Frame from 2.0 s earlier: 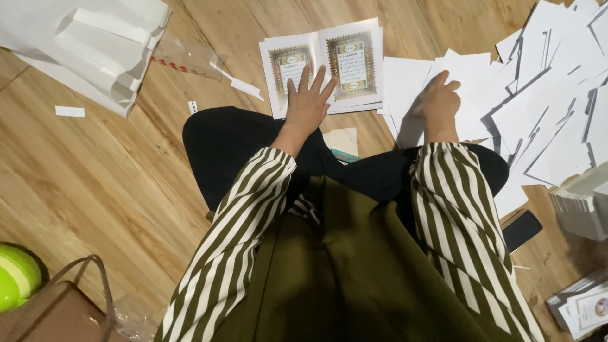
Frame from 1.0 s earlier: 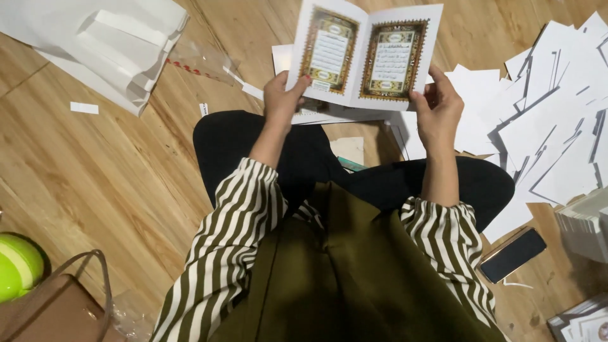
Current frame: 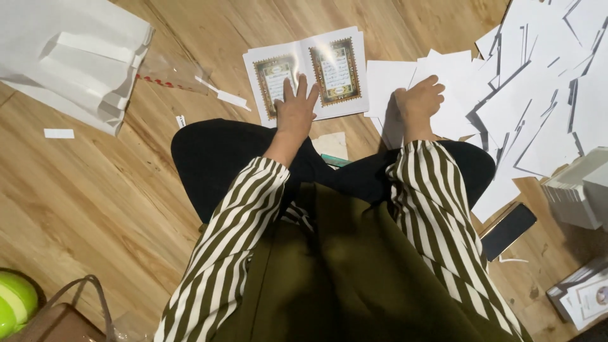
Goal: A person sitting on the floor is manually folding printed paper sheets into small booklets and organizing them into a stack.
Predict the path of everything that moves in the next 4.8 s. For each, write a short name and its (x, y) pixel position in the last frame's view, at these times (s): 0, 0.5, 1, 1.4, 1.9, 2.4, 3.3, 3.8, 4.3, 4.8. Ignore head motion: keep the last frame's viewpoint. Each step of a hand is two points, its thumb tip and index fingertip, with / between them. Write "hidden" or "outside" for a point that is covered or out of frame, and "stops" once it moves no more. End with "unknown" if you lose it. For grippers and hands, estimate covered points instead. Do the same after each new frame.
folded printed sheet: (444, 90) (442, 86) (332, 74) (358, 83) (349, 90) (336, 81) (343, 82) (312, 74) (311, 84) (315, 76)
left hand: (313, 115)/(315, 87) (315, 115)/(315, 87) (304, 81)/(308, 84) (323, 103)/(326, 103) (325, 95)/(318, 97) (312, 86)/(314, 85) (316, 91)/(315, 92) (331, 86)/(320, 92) (293, 88)/(288, 90) (261, 88)/(257, 87)
right hand: (404, 90)/(430, 83) (435, 79)/(439, 75) (326, 120)/(321, 104) (328, 118)/(324, 106) (366, 102)/(378, 103) (316, 114)/(322, 99) (370, 89)/(375, 77) (318, 97)/(319, 88) (352, 91)/(347, 96) (379, 77)/(375, 81)

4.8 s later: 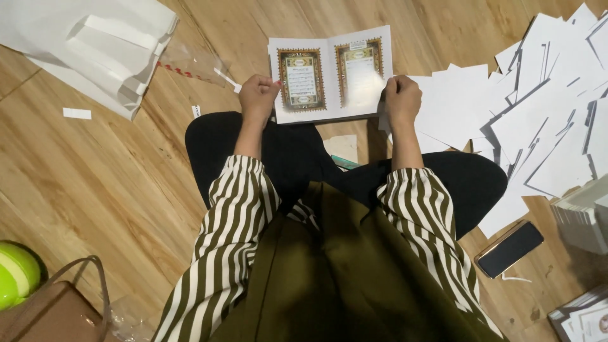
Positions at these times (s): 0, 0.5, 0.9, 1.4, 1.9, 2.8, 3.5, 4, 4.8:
folded printed sheet: (332, 76) (339, 62) (324, 74) (321, 77) (321, 77) (321, 77) hidden hidden hidden
folded printed sheet: hidden hidden (461, 100) (460, 98) (386, 68) (347, 80) (339, 53) (329, 69) (326, 71)
right hand: (395, 82)/(390, 85) (396, 36)/(400, 33) (370, 90)/(381, 86) (429, 109)/(460, 104) (416, 82)/(412, 74) (363, 91)/(356, 78) (355, 37)/outside (369, 74)/(375, 67) (403, 116)/(418, 74)

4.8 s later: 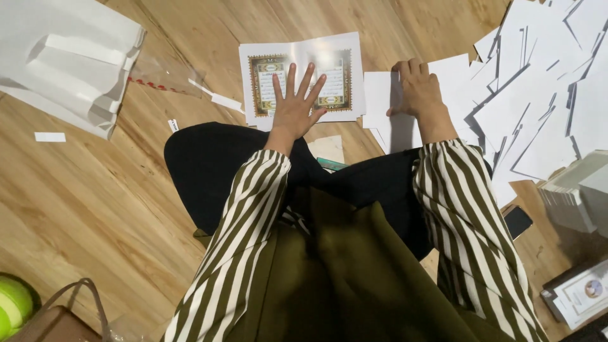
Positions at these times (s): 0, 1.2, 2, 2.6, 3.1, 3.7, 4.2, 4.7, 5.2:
folded printed sheet: (394, 106) (318, 118) (322, 109) (317, 90) (298, 78) (296, 78) (296, 78) (296, 78) hidden
folded printed sheet: (451, 93) (451, 93) (451, 93) (451, 93) (451, 93) (460, 87) (319, 94) (318, 87) (272, 74)
left hand: (328, 110)/(325, 76) (318, 89)/(310, 86) (328, 90)/(318, 86) (254, 71)/(253, 76) (321, 110)/(321, 74) (322, 110)/(319, 78) (339, 83)/(328, 70) (300, 81)/(300, 79) (229, 75)/(231, 72)
right hand: (385, 115)/(397, 71) (314, 109)/(324, 81) (324, 109)/(331, 81) (379, 78)/(376, 74) (361, 71)/(363, 69) (443, 76)/(449, 71) (344, 74)/(340, 59) (346, 86)/(345, 87) (373, 71)/(369, 68)

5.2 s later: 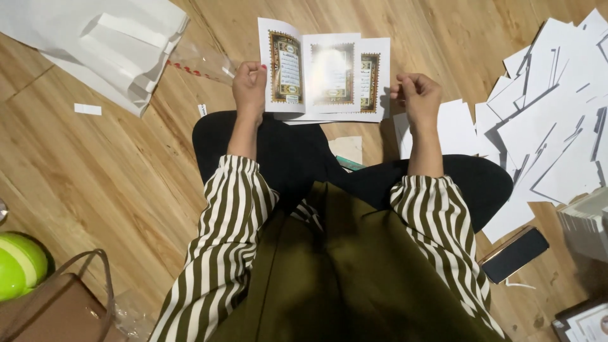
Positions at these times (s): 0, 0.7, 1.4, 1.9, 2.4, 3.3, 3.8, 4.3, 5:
folded printed sheet: (309, 68) (331, 78) (330, 78) (330, 78) (330, 78) (330, 78) hidden hidden hidden
folded printed sheet: (443, 129) (443, 129) (442, 124) (354, 81) (357, 79) (350, 85) (344, 74) (343, 84) (329, 77)
left hand: (262, 69)/(265, 66) (330, 112)/(335, 76) (332, 114)/(333, 84) (341, 80)/(340, 79) (346, 94)/(343, 92) (338, 96)/(332, 90) (283, 85)/(282, 81) unknown
right hand: (402, 79)/(398, 76) (330, 111)/(343, 75) (474, 106)/(483, 100) (333, 126)/(346, 116) (347, 111)/(358, 96) (360, 105)/(354, 97) (393, 105)/(389, 95) (388, 51)/(393, 51) (427, 126)/(482, 95)

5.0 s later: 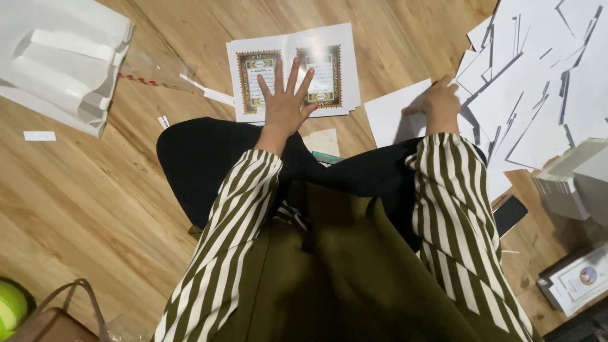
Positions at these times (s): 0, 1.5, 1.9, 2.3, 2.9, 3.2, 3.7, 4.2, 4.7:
folded printed sheet: (401, 112) (306, 93) (306, 94) (314, 90) (312, 75) (319, 86) (290, 67) (295, 69) (295, 69)
bunch of folded white sheets: hidden hidden hidden hidden hidden hidden hidden (552, 101) (533, 102)
left hand: (319, 106)/(313, 68) (315, 95)/(304, 88) (311, 98)/(301, 89) (296, 95)/(296, 94) (255, 86)/(252, 83) (287, 54)/(300, 50) (328, 102)/(326, 60) (326, 103)/(322, 64) (329, 101)/(324, 65)
right hand: (401, 110)/(451, 72) (307, 121)/(311, 97) (309, 123)/(310, 98) (336, 104)/(326, 96) (357, 90)/(356, 89) (358, 70)/(386, 42) (357, 67)/(367, 60) (514, 105)/(587, 86) (538, 107)/(563, 97)

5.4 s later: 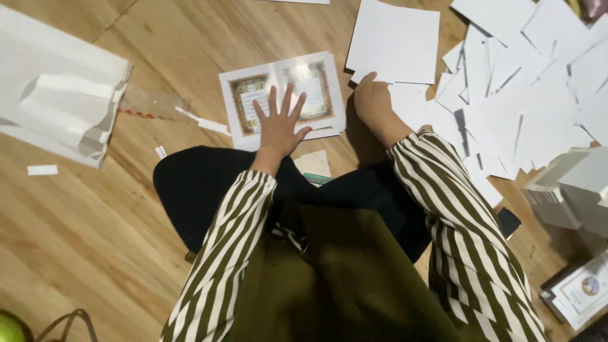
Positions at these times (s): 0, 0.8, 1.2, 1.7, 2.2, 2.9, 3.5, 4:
stack of opened printed sheets: (282, 101) (291, 110) (290, 76) (287, 76) (266, 94) (259, 92) stops
folded printed sheet: (281, 100) (291, 110) (290, 76) (288, 77) (266, 94) (267, 92) hidden hidden
folded printed sheet: (375, 38) (375, 38) (375, 38) (375, 38) (375, 38) (366, 48) (288, 100) (284, 93)
left hand: (311, 128)/(305, 95) (259, 114)/(241, 104) (233, 95)/(220, 84) (239, 101)/(228, 89) (228, 107)/(218, 106) (252, 106)/(239, 87) (262, 111)/(262, 109) (257, 108)/(257, 98)
right hand: (367, 96)/(372, 77) (321, 112)/(340, 100) (342, 84)/(350, 73) (340, 97)/(339, 81) (319, 91)/(333, 83) (368, 71)/(376, 69) (278, 126)/(288, 104) (331, 88)/(339, 76)

